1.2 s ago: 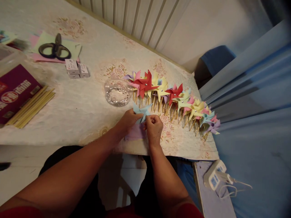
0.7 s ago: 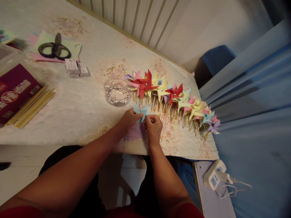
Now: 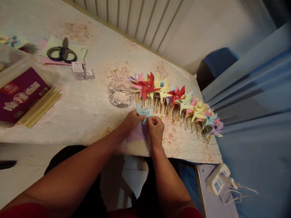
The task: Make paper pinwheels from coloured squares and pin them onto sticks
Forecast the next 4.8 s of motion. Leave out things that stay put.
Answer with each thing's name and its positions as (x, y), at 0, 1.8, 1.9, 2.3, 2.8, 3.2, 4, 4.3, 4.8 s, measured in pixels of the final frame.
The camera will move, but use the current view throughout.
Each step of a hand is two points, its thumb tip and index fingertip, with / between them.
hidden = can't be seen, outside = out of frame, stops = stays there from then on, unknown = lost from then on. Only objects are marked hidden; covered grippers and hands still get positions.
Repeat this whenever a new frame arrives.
silver thumbtack: hidden hidden hidden (135, 96) (155, 116) (153, 120) hidden hidden hidden

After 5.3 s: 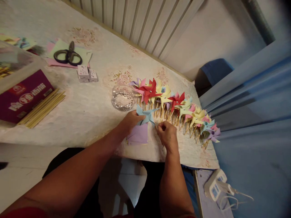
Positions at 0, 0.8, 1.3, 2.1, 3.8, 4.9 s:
right hand: (159, 127)/(157, 128) (150, 120)/(148, 122) (150, 120)/(148, 123) stops

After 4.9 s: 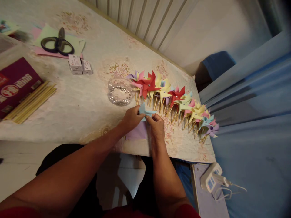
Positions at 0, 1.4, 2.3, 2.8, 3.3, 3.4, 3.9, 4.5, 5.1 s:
wooden stick: hidden (158, 128) (157, 124) (157, 119) (158, 119) (158, 119) stops
left hand: (144, 115)/(144, 114) (146, 112)/(145, 110) (145, 110)/(143, 107) (148, 111)/(144, 109) (148, 112)/(144, 110) stops
right hand: (146, 116)/(147, 118) (159, 119)/(158, 117) (155, 119)/(155, 116) (156, 116)/(154, 113) (157, 116)/(156, 112) (157, 116)/(156, 113) (158, 115)/(157, 117) stops

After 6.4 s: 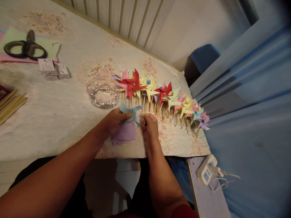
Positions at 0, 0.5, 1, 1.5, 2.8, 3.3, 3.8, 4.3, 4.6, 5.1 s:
light blue paper pinwheel: (131, 113) (132, 113) (131, 113) (131, 113) (128, 119) stops
left hand: (134, 115)/(132, 113) (134, 115)/(132, 113) (134, 116)/(132, 113) (135, 116)/(133, 114) (131, 118)/(126, 116) stops
right hand: (144, 115)/(144, 117) (145, 115)/(144, 117) (145, 115)/(144, 117) (145, 115)/(143, 117) (132, 118)/(134, 120) (131, 119)/(133, 121) stops

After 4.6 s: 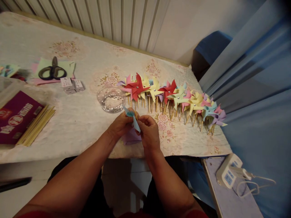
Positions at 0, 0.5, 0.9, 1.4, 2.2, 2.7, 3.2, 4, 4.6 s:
light blue paper pinwheel: (133, 119) (133, 119) (133, 119) (133, 119) (132, 119) (134, 118) (130, 109) (140, 104) (139, 105)
wooden stick: hidden hidden hidden hidden hidden hidden (137, 122) (144, 119) (142, 119)
left hand: (137, 118)/(133, 117) (137, 118)/(133, 116) (137, 118)/(133, 116) (136, 118)/(133, 116) (136, 119)/(133, 116) (137, 118)/(134, 116) (133, 110)/(131, 110) (135, 108)/(135, 111) (137, 113)/(133, 115)
right hand: (136, 120)/(139, 120) (136, 120)/(137, 120) (135, 120)/(137, 121) (135, 120)/(137, 121) (135, 121)/(136, 122) (136, 121)/(138, 122) (138, 126)/(139, 125) (142, 122)/(143, 123) (142, 122)/(142, 123)

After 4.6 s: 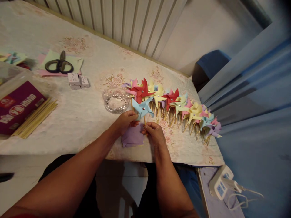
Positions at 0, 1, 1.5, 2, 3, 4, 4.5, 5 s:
left hand: (140, 116)/(136, 118) (144, 122)/(138, 125) (143, 122)/(138, 124) (143, 122)/(138, 125) (140, 119)/(135, 121) (133, 114)/(131, 116) stops

